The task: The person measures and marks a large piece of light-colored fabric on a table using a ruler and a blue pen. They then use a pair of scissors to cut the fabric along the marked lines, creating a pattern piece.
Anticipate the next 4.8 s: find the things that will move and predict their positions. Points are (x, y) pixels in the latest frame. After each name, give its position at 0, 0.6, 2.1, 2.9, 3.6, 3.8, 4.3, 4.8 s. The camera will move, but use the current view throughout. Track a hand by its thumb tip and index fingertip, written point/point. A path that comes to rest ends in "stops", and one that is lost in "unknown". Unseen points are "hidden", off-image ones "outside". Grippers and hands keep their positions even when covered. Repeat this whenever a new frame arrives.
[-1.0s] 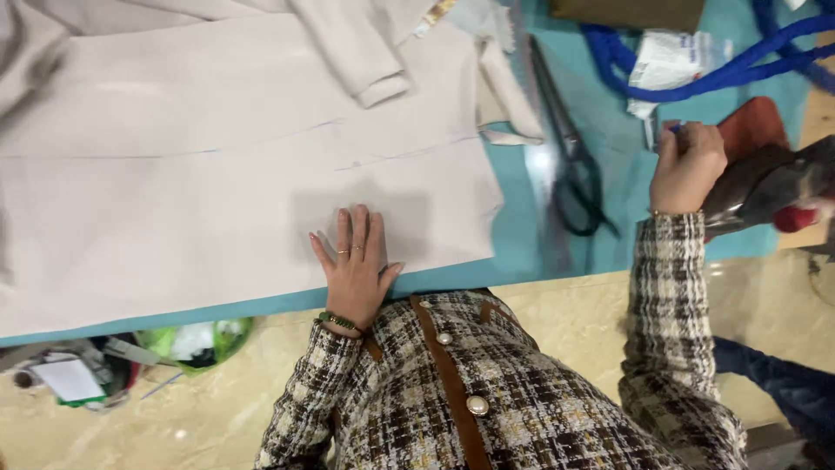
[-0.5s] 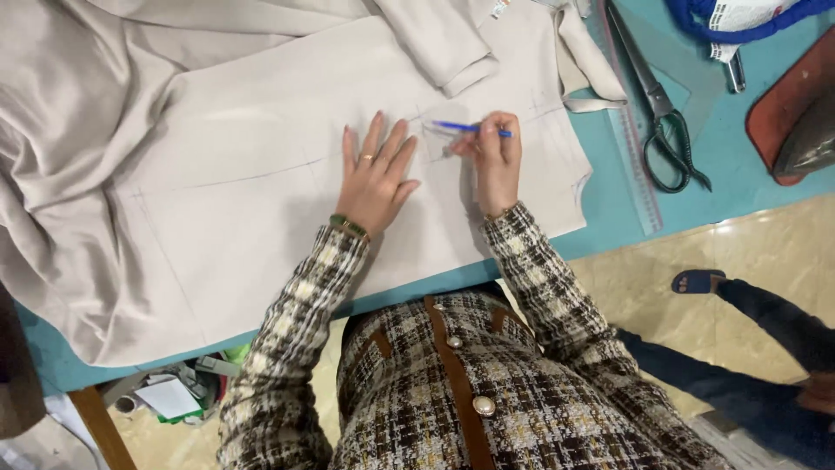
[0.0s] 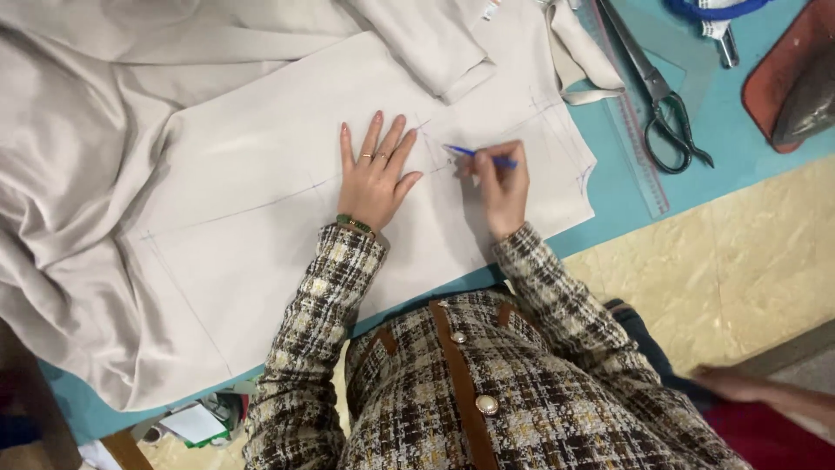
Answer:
blue pen: (480, 155) (467, 170) (511, 171) (528, 163) (461, 154) (455, 146) (457, 149) (459, 152)
right hand: (483, 150)/(485, 150) (467, 166)/(473, 169) (512, 164)/(515, 168) (528, 155)/(529, 161) (461, 149)/(464, 154) stops

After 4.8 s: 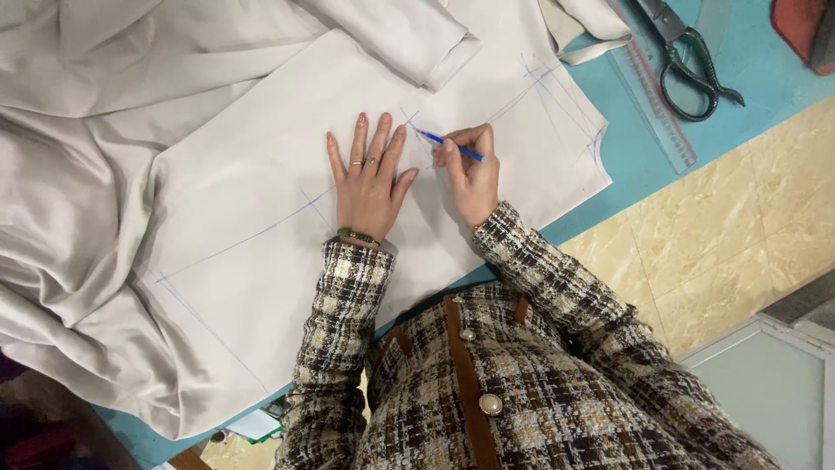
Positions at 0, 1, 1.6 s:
blue pen: (451, 145) (483, 158) (496, 157)
right hand: (451, 139)/(457, 142) (481, 150)/(488, 155) (499, 150)/(503, 159)

